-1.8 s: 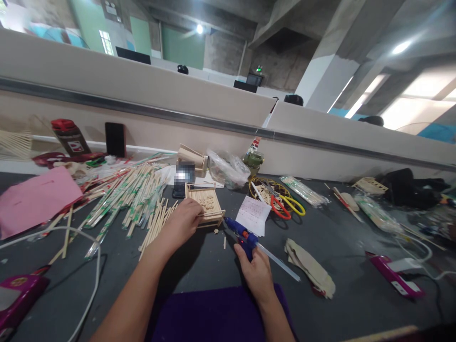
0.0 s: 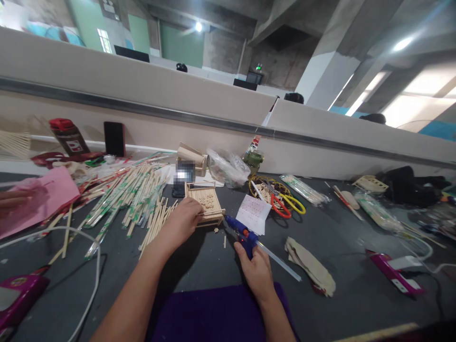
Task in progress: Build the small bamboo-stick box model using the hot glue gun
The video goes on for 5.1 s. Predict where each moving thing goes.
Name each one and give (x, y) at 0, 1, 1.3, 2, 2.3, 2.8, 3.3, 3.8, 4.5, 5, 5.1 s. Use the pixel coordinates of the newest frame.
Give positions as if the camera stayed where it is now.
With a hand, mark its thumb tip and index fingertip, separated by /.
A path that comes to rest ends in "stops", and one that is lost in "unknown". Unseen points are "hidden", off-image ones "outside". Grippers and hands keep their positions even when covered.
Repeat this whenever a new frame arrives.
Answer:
blue hot glue gun: (243, 235) (242, 235) (242, 235) (243, 235) (244, 235) (244, 234) (247, 235) (245, 236) (232, 239) (224, 237) (224, 236)
right hand: (239, 243)/(239, 236) (239, 243)/(239, 236) (238, 243)/(239, 237) (239, 243)/(240, 236) (239, 242)/(240, 235) (239, 243)/(240, 236) (242, 245)/(242, 240) (240, 246)/(239, 240) (229, 247)/(226, 241) (222, 246)/(219, 241) (222, 246)/(218, 240)

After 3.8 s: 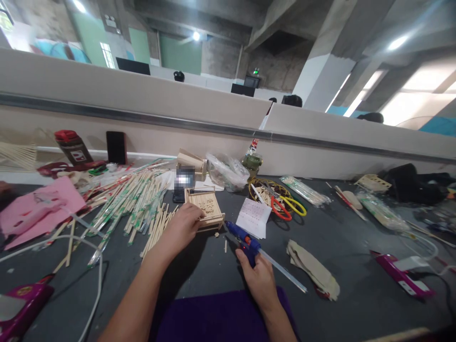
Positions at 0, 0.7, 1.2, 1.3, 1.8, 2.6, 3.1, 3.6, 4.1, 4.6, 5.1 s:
blue hot glue gun: (245, 240) (232, 243) (224, 241) stops
left hand: (201, 221)/(205, 222) (201, 221)/(205, 221) (199, 221)/(203, 222) (199, 221)/(203, 222) (197, 222)/(205, 222) (185, 229)/(190, 208) (186, 228)/(188, 205) (189, 228)/(181, 218) (189, 225)/(194, 212) (191, 225)/(193, 222) (196, 217)/(196, 200)
right hand: (240, 250)/(240, 244) (229, 251)/(227, 246) (222, 251)/(219, 245) stops

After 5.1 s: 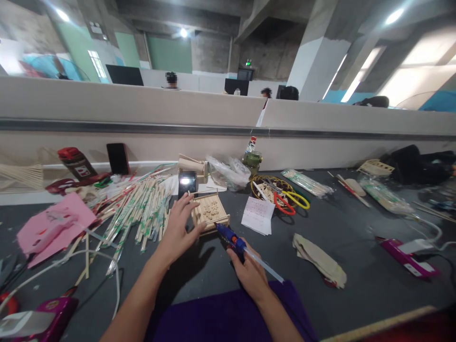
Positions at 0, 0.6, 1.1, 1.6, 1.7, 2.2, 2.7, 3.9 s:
blue hot glue gun: (232, 239) (232, 238) (232, 239) (233, 240) (233, 240) (233, 240) (232, 239) (216, 251)
left hand: (202, 221)/(201, 206) (215, 202)/(210, 215) (215, 204)/(211, 216) (216, 204)/(213, 216) (217, 205)/(212, 217) (209, 222)/(213, 215) (207, 223)/(217, 215) (210, 223)/(218, 217)
right hand: (231, 249)/(229, 244) (231, 250)/(230, 247) (232, 250)/(231, 247) (232, 250)/(231, 247) (232, 250)/(231, 247) (232, 250)/(231, 247) (233, 250)/(231, 246) (220, 260)/(218, 248)

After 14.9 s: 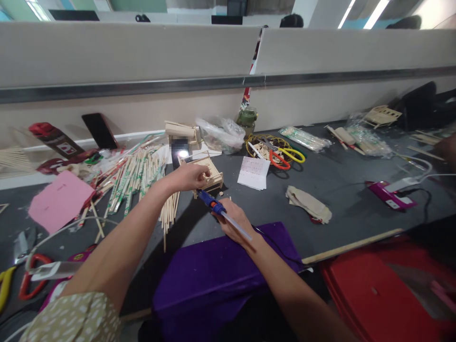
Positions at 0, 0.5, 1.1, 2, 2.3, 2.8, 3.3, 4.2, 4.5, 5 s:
blue hot glue gun: (212, 204) (212, 204) (212, 204) (212, 204) (211, 205) (212, 205) (222, 203) (262, 182) stops
left hand: (207, 183)/(209, 180) (207, 183)/(209, 179) (206, 183)/(209, 179) (206, 182)/(209, 179) (206, 182)/(209, 179) (206, 183)/(209, 180) (204, 170)/(204, 167) (190, 197)/(179, 179) (191, 199)/(180, 180) (191, 198)/(183, 178)
right hand: (217, 213)/(216, 208) (217, 213)/(216, 208) (217, 212)/(215, 208) (217, 213)/(215, 208) (216, 213)/(215, 208) (216, 213)/(215, 208) (223, 211)/(223, 206) (262, 187)/(265, 180) (204, 190)/(203, 195) (206, 192)/(200, 188)

